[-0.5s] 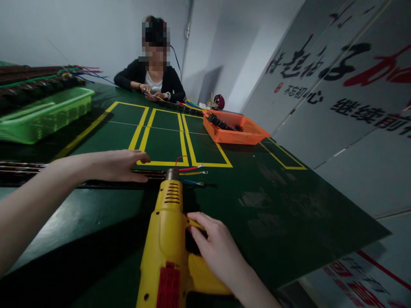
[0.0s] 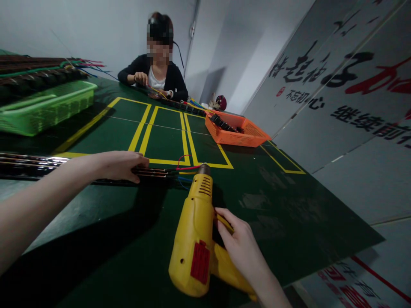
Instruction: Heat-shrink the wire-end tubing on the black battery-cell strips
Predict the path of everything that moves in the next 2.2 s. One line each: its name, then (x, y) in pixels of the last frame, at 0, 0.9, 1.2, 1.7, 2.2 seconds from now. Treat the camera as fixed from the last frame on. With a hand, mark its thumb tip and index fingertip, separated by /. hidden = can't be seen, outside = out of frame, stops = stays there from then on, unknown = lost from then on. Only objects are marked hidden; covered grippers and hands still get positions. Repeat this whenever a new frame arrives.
yellow heat gun: (195, 233) (195, 234) (215, 231) (144, 260) (133, 257)
long black battery-cell strip: (64, 169) (52, 164) (62, 164) (69, 162) (64, 163)
left hand: (135, 177)/(143, 173) (132, 169)/(136, 169) (133, 171)/(138, 168) (125, 163)/(134, 146) (114, 165)/(117, 162)
right hand: (218, 219)/(211, 211) (219, 223)/(211, 214) (239, 225)/(232, 215) (170, 242)/(158, 233) (170, 221)/(160, 213)

